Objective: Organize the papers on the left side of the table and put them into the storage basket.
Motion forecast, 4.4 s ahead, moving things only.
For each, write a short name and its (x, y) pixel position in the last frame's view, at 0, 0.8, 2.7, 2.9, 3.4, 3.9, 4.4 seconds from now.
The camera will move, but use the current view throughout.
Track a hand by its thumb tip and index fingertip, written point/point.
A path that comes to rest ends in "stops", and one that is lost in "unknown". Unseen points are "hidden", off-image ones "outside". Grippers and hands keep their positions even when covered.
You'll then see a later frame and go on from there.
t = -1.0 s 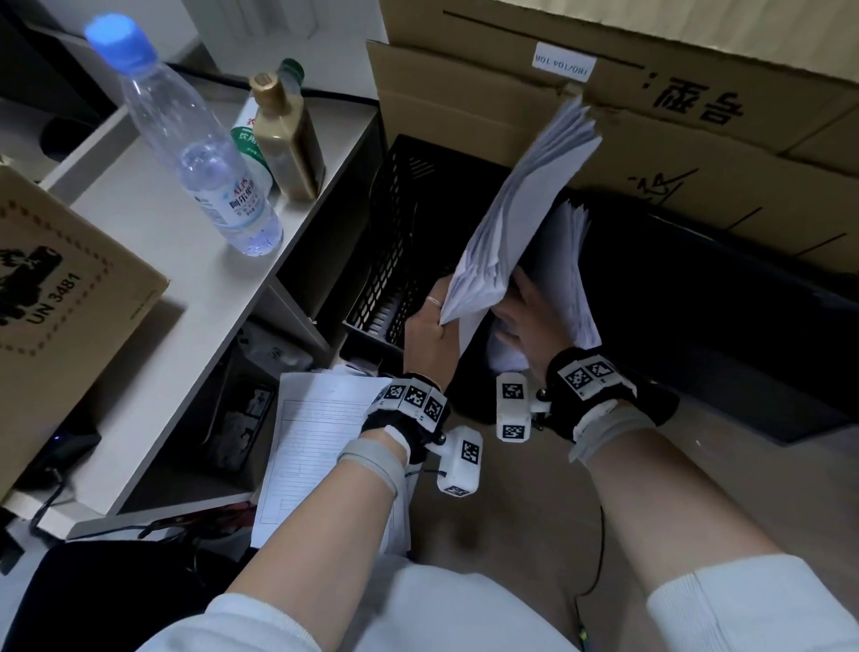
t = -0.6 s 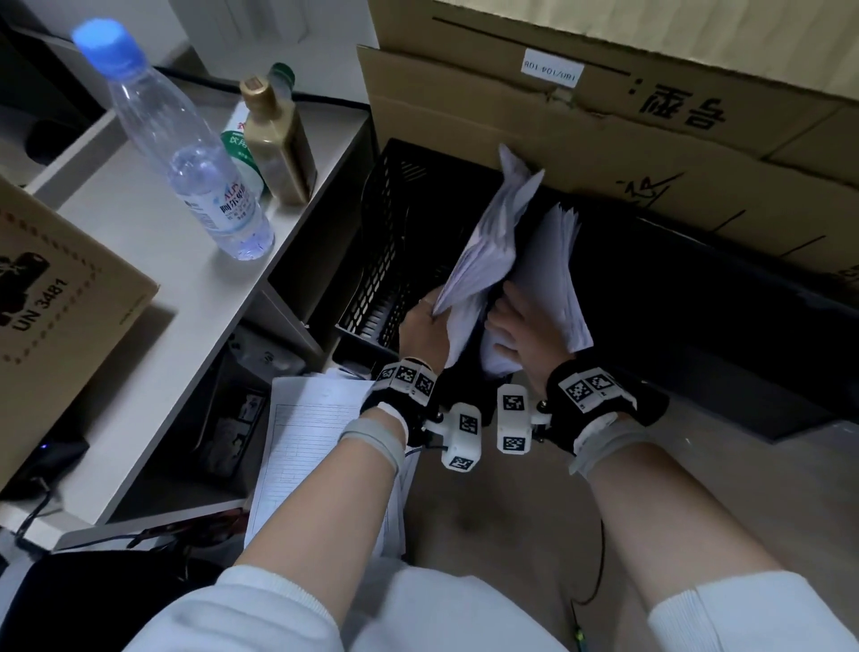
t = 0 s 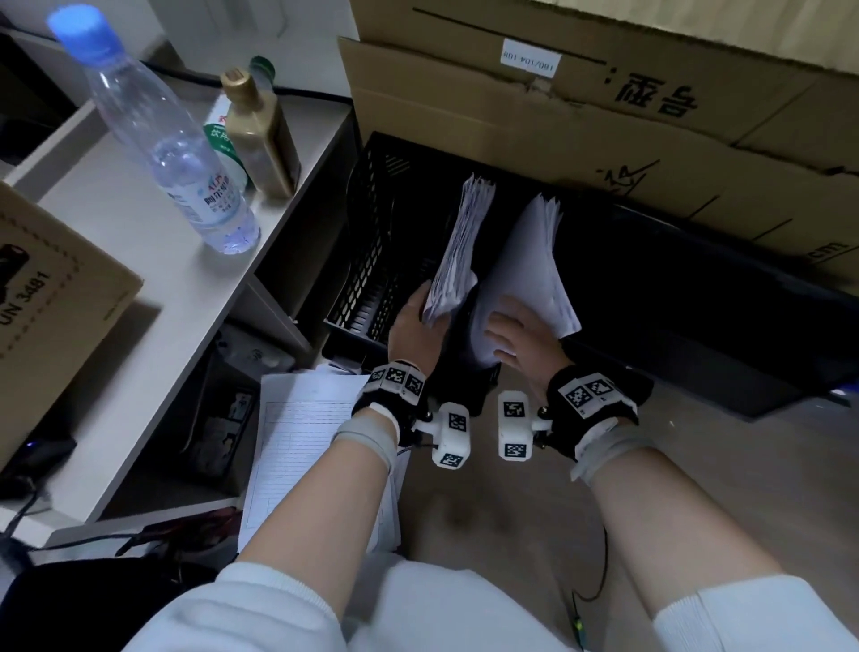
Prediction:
thick stack of white papers: (458, 250) (457, 266) (457, 266) (457, 266) (471, 253) (488, 269) (486, 269)
stack of printed white forms: (309, 450) (327, 455) (464, 426) (417, 400) (283, 277) (357, 240) (422, 230)
left hand: (445, 315)/(430, 290) (293, 484)/(261, 495) (395, 413)/(397, 415) (399, 399)/(390, 391) (264, 316)/(274, 328) (330, 288)/(345, 255) (397, 287)/(370, 247)
right hand: (490, 324)/(491, 313) (374, 448)/(393, 461) (519, 424)/(524, 416) (460, 395)/(469, 389) (391, 320)/(417, 293) (443, 326)/(476, 308) (457, 316)/(482, 301)

